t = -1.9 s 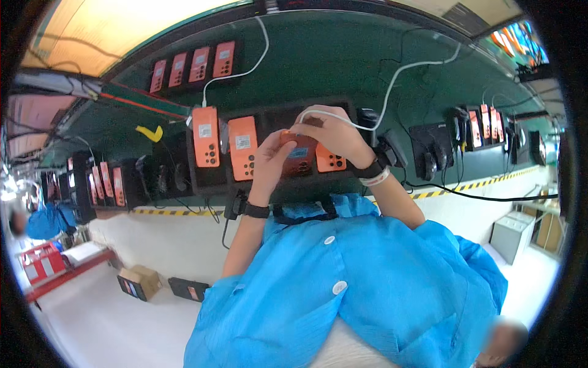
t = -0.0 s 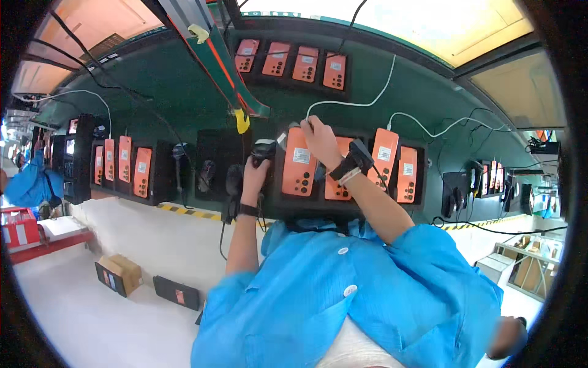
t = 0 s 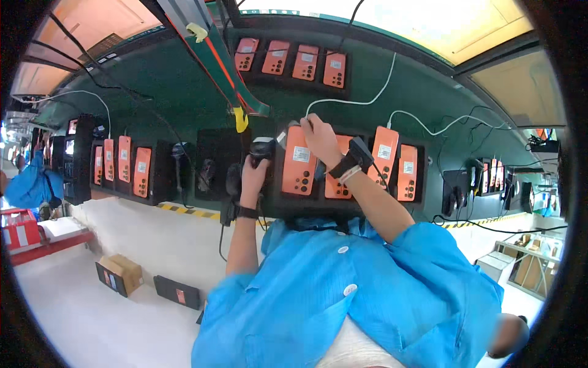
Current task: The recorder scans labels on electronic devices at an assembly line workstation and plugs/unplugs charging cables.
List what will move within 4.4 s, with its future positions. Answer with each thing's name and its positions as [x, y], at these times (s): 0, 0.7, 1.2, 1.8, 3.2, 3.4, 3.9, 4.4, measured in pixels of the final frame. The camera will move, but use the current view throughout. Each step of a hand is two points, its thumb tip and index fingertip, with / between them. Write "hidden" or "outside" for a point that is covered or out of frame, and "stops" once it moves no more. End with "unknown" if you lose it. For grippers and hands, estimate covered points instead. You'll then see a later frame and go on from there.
black foam phone tray: [351, 169] [351, 169] [351, 169] [351, 169] [351, 169] [351, 169] [352, 162] [367, 148]
orange smartphone: [339, 169] [339, 169] [339, 169] [339, 169] [346, 180] [345, 180] [336, 146] [350, 133]
orange smartphone: [383, 155] [383, 155] [383, 155] [383, 155] [383, 155] [383, 155] [383, 155] [401, 148]
black barcode scanner: [261, 152] [316, 179] [325, 167] [259, 129] [266, 130] stops
white charging cable: [363, 103] [390, 103] [390, 100] [397, 124] [411, 125] [415, 125] [375, 72] [375, 72]
left hand: [266, 159]/[260, 155] [322, 190]/[315, 197] [332, 175]/[327, 183] [272, 138]/[254, 136] [354, 180]/[353, 168] [352, 177]/[353, 166] [320, 120]/[306, 103] [286, 143]/[274, 148]
right hand: [302, 120]/[306, 123] [341, 158]/[354, 143] [342, 154]/[354, 142] [334, 173]/[345, 162] [365, 164]/[362, 161] [362, 165]/[359, 161] [416, 160]/[430, 155] [447, 165]/[448, 169]

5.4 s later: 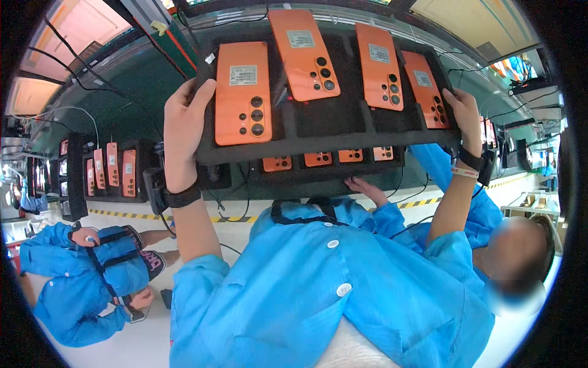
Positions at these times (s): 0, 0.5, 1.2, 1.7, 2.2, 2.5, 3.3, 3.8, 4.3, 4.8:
black foam phone tray: [331, 92] [329, 90] [325, 108] [331, 128] [344, 126] stops
orange smartphone: [243, 92] [240, 93] [258, 107] [288, 129] [296, 132] stops
orange smartphone: [304, 53] [301, 54] [298, 84] [316, 113] stops
orange smartphone: [380, 66] [376, 65] [355, 92] [354, 117] stops
left hand: [211, 79]/[213, 79] [207, 81]/[209, 79] [233, 106]/[233, 101] [275, 130]/[265, 122] [316, 178]/[317, 172] [364, 209]/[362, 207] [462, 192]/[458, 192] [465, 171]/[462, 171] [472, 180]/[470, 180] [469, 180]/[466, 180]
right hand: [444, 90]/[443, 95] [439, 85]/[437, 91] [409, 110]/[413, 112] [393, 131]/[398, 126] [358, 196]/[355, 196] [392, 222]/[389, 220] [453, 210]/[448, 210] [485, 139]/[483, 139] [481, 118]/[478, 118] [474, 116]/[473, 118]

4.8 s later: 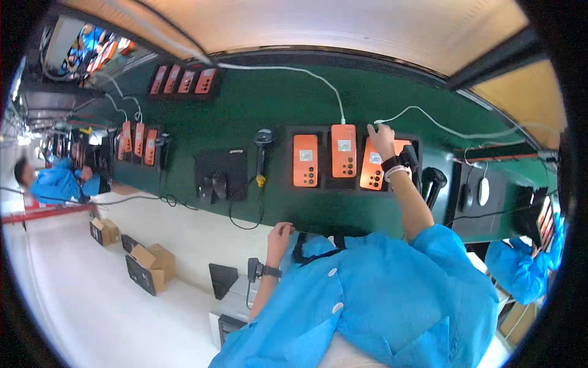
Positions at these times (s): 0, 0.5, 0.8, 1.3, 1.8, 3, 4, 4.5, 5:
black foam phone tray: [182, 82] [182, 82] [182, 82] [208, 77] [229, 78] [348, 132] [347, 152] [340, 176] [347, 185]
orange smartphone: [344, 151] [342, 159] [333, 165] [333, 165] [333, 165] [333, 165] hidden hidden hidden
orange smartphone: [159, 79] [159, 79] [159, 79] [178, 77] [197, 77] [281, 104] [292, 147] [288, 169] [292, 181]
orange smartphone: [205, 81] [205, 81] [205, 81] [235, 75] [263, 77] [419, 160] [399, 155] [392, 178] [394, 186]
white charging cable: [303, 71] [316, 77] [300, 77] [255, 87] stops
white charging cable: [432, 120] hidden hidden hidden hidden [435, 131] stops
left hand: [288, 226]/[291, 225] [271, 218]/[275, 218] [252, 184]/[256, 184] [226, 91]/[219, 104] [255, 94]/[250, 104] [311, 155]/[316, 157] [282, 160]/[272, 149] [275, 179]/[268, 174] [377, 171]/[369, 150]
right hand: [370, 125]/[376, 128] [353, 120]/[354, 126] [351, 107]/[349, 114] [366, 161]/[367, 159] [365, 105]/[371, 98] [439, 203]/[437, 187] [414, 174]/[413, 165] [406, 193]/[409, 180] [421, 180]/[422, 183]

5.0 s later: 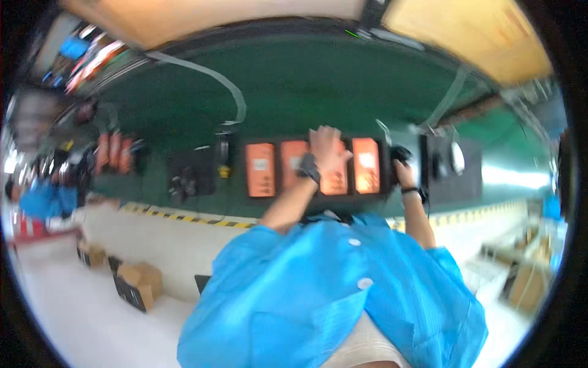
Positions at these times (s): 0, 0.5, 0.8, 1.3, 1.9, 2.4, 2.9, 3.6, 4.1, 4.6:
orange smartphone: [366, 166] [366, 166] [366, 166] [366, 166] [368, 174] [377, 176] [377, 177] [392, 151] [390, 142] [392, 136]
black barcode scanner: [401, 158] [391, 183] [387, 176] [409, 159] [407, 150] stops
white charging cable: [211, 74] [211, 74] [211, 74] [211, 74] [211, 74] [211, 74] [211, 74] [211, 74] [211, 74] [245, 107]
white charging cable: [441, 106] [441, 106] [441, 106] [441, 106] [428, 134] [403, 156] [383, 185] [394, 113] stops
left hand: [348, 154]/[337, 134] [364, 162]/[347, 129] [365, 163]/[347, 130] [365, 164]/[357, 139] [364, 159]/[359, 148] [379, 168]/[374, 159] [381, 167]/[377, 160] [281, 145]/[271, 135] [269, 138]/[263, 127] [236, 123]/[228, 124]
right hand: [395, 161]/[397, 164] [385, 195]/[386, 200] [382, 189]/[381, 193] [400, 170]/[401, 174] [386, 137]/[385, 136] [384, 153]/[381, 150] [383, 159]/[380, 154] [398, 137]/[410, 127] stops

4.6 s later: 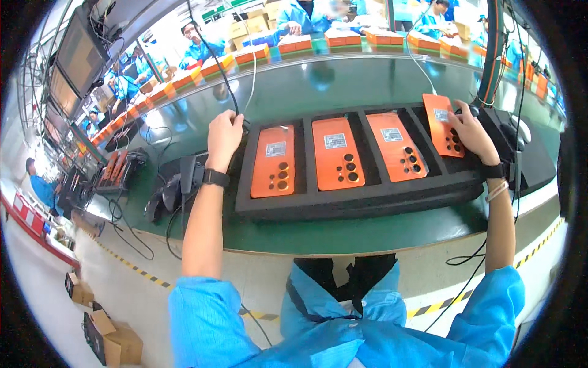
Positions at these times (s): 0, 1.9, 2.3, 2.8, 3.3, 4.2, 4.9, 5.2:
orange smartphone: [274, 161] [274, 161] [274, 161] [274, 161] [276, 162] [244, 120] [281, 140] [278, 138]
black barcode scanner with yellow tape: [236, 138] [227, 148] [261, 176] [239, 166] [243, 155] stops
white charging cable: [254, 81] [236, 70] [244, 71] [254, 63] [268, 75] [257, 6] [278, 57] [278, 57]
left hand: [242, 115]/[234, 120] [227, 174]/[224, 173] [256, 203]/[265, 202] [250, 177]/[239, 185] [267, 162]/[244, 147] [273, 146]/[276, 144] [189, 310]/[197, 310] [133, 304]/[139, 302]
right hand: [451, 114]/[455, 102] [295, 163]/[309, 139] [296, 168]/[303, 144] [290, 186]/[305, 158] [302, 195]/[309, 181] [270, 119]/[276, 125] [287, 189]/[292, 179] [85, 290]/[97, 295]

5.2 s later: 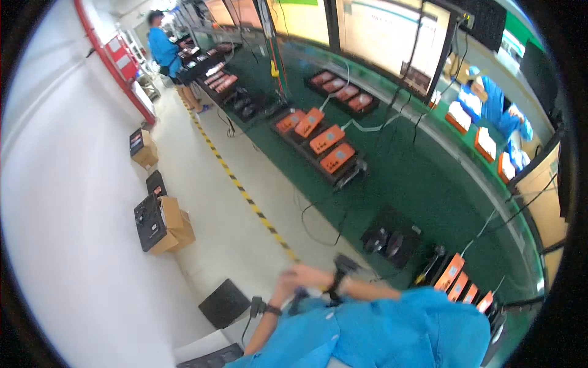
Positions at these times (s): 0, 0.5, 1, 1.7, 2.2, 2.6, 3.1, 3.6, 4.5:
black foam phone tray: [342, 93] [342, 93] [342, 93] hidden hidden [355, 119] [314, 137] stops
black barcode scanner: [355, 170] [355, 170] [355, 170] [355, 170] [355, 170] [355, 170] [355, 170] [363, 184] [352, 171]
white charging cable: [342, 87] [342, 87] [342, 87] [344, 103] [337, 104] [322, 98] [309, 98] [341, 95] [341, 95]
white charging cable: [377, 128] [377, 128] [373, 137] [402, 162] stops
left hand: [299, 278]/[299, 275] [244, 214]/[246, 213] [296, 119]/[296, 120] [326, 122]/[320, 127] [325, 125]/[319, 127] [305, 110]/[306, 113] [278, 112]/[279, 116] [323, 145]/[328, 138] [342, 158]/[350, 141]
right hand: [287, 277]/[283, 274] [342, 136]/[348, 140] [341, 135]/[341, 139] [350, 149]/[352, 152] [380, 127]/[381, 129] [367, 122]/[370, 123] [343, 179]/[348, 177] [356, 182]/[356, 190] [345, 174]/[343, 180]

